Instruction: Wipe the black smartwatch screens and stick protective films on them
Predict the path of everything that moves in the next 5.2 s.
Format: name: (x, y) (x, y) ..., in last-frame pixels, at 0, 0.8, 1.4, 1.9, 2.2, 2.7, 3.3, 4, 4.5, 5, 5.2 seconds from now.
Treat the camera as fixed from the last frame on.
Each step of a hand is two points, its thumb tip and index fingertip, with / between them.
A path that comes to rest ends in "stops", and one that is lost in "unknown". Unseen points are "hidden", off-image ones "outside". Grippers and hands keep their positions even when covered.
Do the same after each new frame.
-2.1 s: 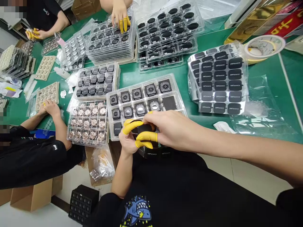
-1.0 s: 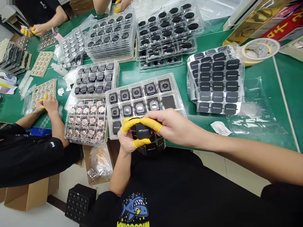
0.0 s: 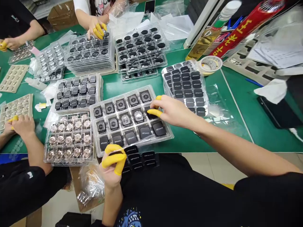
black square smartwatch: (138, 116) (139, 115) (158, 156) (155, 160) (168, 175) (174, 167) (171, 170) (168, 164) (168, 168) (160, 162) (160, 161)
clear sheet of black protective films: (137, 160) (134, 161) (147, 151) (151, 159) (159, 161) (167, 156) (165, 170) (165, 166) (174, 167) (168, 161) (168, 161)
left hand: (124, 157)/(119, 157) (123, 161)/(121, 161) (160, 169)/(153, 152) (152, 164)/(153, 155) (168, 182)/(162, 156) (173, 175)/(167, 150) (170, 177)/(164, 154) (167, 169)/(161, 153) (166, 172)/(160, 157) (160, 165)/(152, 150) (161, 165)/(153, 150)
right hand: (149, 110)/(152, 111) (139, 119)/(137, 114) (149, 161)/(152, 153) (157, 158)/(153, 151) (162, 168)/(155, 164) (169, 163)/(165, 157) (164, 168)/(164, 159) (166, 159)/(168, 164) (229, 107)/(232, 108) (201, 123)/(201, 118) (198, 128)/(194, 127)

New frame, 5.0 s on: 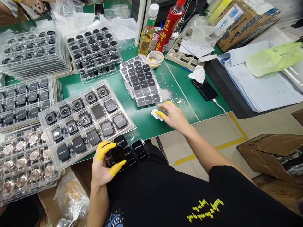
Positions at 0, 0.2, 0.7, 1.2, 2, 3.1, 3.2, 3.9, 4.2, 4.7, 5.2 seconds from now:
black square smartwatch: (117, 154) (118, 153) (119, 156) (117, 155) (115, 155) (116, 161) (115, 162) (112, 158) (108, 157) (106, 160) (107, 161)
clear sheet of black protective films: (130, 152) (129, 151) (128, 162) (125, 159) (122, 161) (124, 172) (123, 171) (119, 158) (120, 163) (119, 164) (119, 167)
small white wiping cloth: (157, 114) (155, 113) (119, 164) (119, 162) (115, 160) (116, 170) (113, 170) (110, 173) (107, 146) (112, 169) (110, 158)
left hand: (123, 158)/(114, 146) (124, 158)/(115, 145) (125, 164)/(119, 146) (126, 168)/(118, 146) (122, 167)/(115, 146) (124, 176)/(118, 151) (125, 177)/(118, 151) (120, 174)/(109, 149) (118, 167)/(104, 147) (115, 178)/(103, 148) (117, 175)/(104, 150)
right hand: (158, 110)/(157, 106) (157, 115)/(154, 115) (128, 165)/(118, 170) (127, 163)/(120, 164) (123, 160)/(120, 161) (123, 174)/(127, 171) (120, 172)/(126, 168) (120, 175)/(119, 177) (118, 145)/(112, 148) (124, 167)/(112, 170) (122, 154)/(109, 162)

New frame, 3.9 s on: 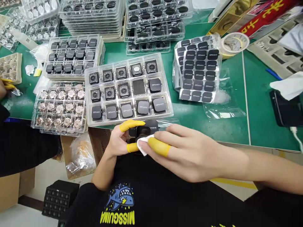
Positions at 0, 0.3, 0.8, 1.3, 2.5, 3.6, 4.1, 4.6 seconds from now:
black square smartwatch: (143, 133) (138, 131) (137, 133) (138, 134) (137, 135) (144, 136) (140, 138) (139, 139)
clear sheet of black protective films: (151, 136) (150, 141) (150, 142) (150, 144) (148, 142) (155, 137) (153, 135) (153, 138)
small white wiping cloth: (144, 144) (147, 120) (150, 142) (152, 130) (182, 119) (190, 109) stops
left hand: (147, 150)/(143, 124) (146, 144)/(138, 120) (142, 151)/(137, 121) (145, 150)/(138, 123) (143, 149)/(137, 125) (150, 151)/(147, 126) (147, 151)/(142, 129) (147, 151)/(140, 128)
right hand: (155, 151)/(149, 152) (158, 123)/(147, 124) (163, 146)/(148, 143) (165, 132)/(147, 134) (192, 118)/(176, 118) (160, 127)/(152, 118) (157, 126)/(156, 123) (159, 124)/(158, 127)

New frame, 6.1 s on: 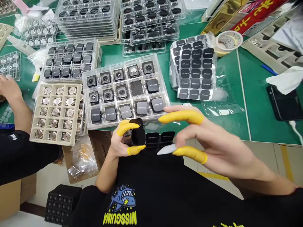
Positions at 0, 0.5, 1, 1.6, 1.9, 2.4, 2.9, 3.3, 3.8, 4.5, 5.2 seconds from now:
black square smartwatch: (138, 137) (142, 136) (142, 135) (141, 135) (141, 135) (141, 135) (141, 135) (141, 135) (140, 133) (144, 110) (134, 89)
clear sheet of black protective films: (152, 138) (152, 142) (152, 141) (152, 141) (152, 142) (151, 142) (151, 142) (152, 142) (152, 137) (144, 132) (135, 139)
black protective film with logo: (167, 149) (144, 136) (143, 135) (142, 135) (141, 135) (141, 135) (141, 135) (142, 135) (140, 133) (144, 110) (134, 89)
left hand: (145, 147)/(138, 126) (150, 149)/(142, 124) (148, 148)/(141, 124) (148, 147)/(141, 124) (147, 147)/(141, 124) (147, 147)/(140, 124) (147, 147)/(140, 124) (147, 147)/(140, 124) (145, 148)/(139, 124) (136, 138)/(129, 122) (124, 142)/(119, 131)
right hand: (169, 146)/(175, 148) (146, 131)/(149, 133) (140, 129)/(146, 130) (140, 129)/(145, 131) (139, 130)/(145, 131) (140, 129)/(145, 131) (139, 129)/(145, 130) (140, 128)/(144, 130) (140, 137)/(142, 124) (138, 104)/(144, 106) (125, 84)/(127, 79)

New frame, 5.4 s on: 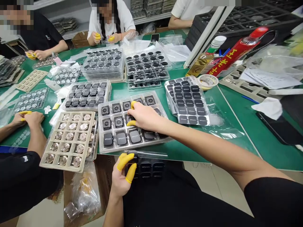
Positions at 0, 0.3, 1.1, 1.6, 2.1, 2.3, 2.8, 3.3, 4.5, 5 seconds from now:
black square smartwatch: (130, 120) (130, 121) (136, 164) (151, 174) (149, 172) (150, 168) (156, 165) (155, 161) stops
clear sheet of black protective films: (145, 166) (140, 168) (137, 158) (145, 163) (146, 165) (147, 162) (163, 162) (161, 158) stops
small white wiping cloth: (194, 134) (194, 134) (194, 134) (194, 134) (194, 134) (194, 134) (194, 134) (194, 134) (157, 162) (156, 165)
left hand: (134, 167)/(131, 157) (132, 167)/(138, 166) (135, 165)/(135, 157) (155, 183)/(143, 155) (158, 177)/(147, 157) (157, 177)/(147, 157) (156, 173)/(149, 155) (157, 171)/(150, 152) (159, 175)/(151, 151) (159, 172)/(152, 150)
right hand: (129, 123)/(131, 117) (130, 123)/(130, 118) (138, 164)/(136, 158) (146, 168)/(147, 161) (149, 163)/(153, 167) (166, 170)/(170, 177) (222, 111)/(229, 113) (213, 123)/(212, 120) (168, 172)/(149, 171) (166, 173)/(152, 170)

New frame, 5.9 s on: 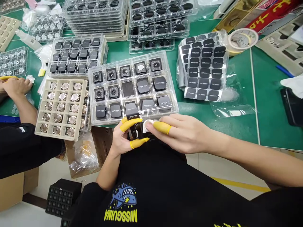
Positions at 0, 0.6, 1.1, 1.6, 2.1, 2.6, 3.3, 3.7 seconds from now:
black square smartwatch: (142, 130) (136, 134) (138, 133) (138, 132) (140, 133) (136, 133) (138, 134) (138, 136)
clear sheet of black protective films: (151, 132) (151, 132) (149, 132) (149, 132) (153, 136) (150, 134) (152, 140) (150, 137)
small white wiping cloth: (148, 125) (161, 108) (137, 126) (142, 136) (144, 123) (160, 121) (146, 123) (144, 140)
left hand: (148, 143)/(140, 121) (143, 153)/(137, 123) (146, 151)/(137, 122) (145, 148)/(137, 122) (147, 150)/(139, 122) (143, 149)/(136, 123) (144, 150)/(138, 125) (143, 153)/(138, 126)
right hand: (157, 131)/(148, 129) (168, 118)/(150, 113) (150, 131)/(138, 127) (153, 139)/(142, 137) (155, 128)/(143, 125) (175, 125)/(155, 126) (158, 129)/(145, 127) (155, 148)/(144, 143)

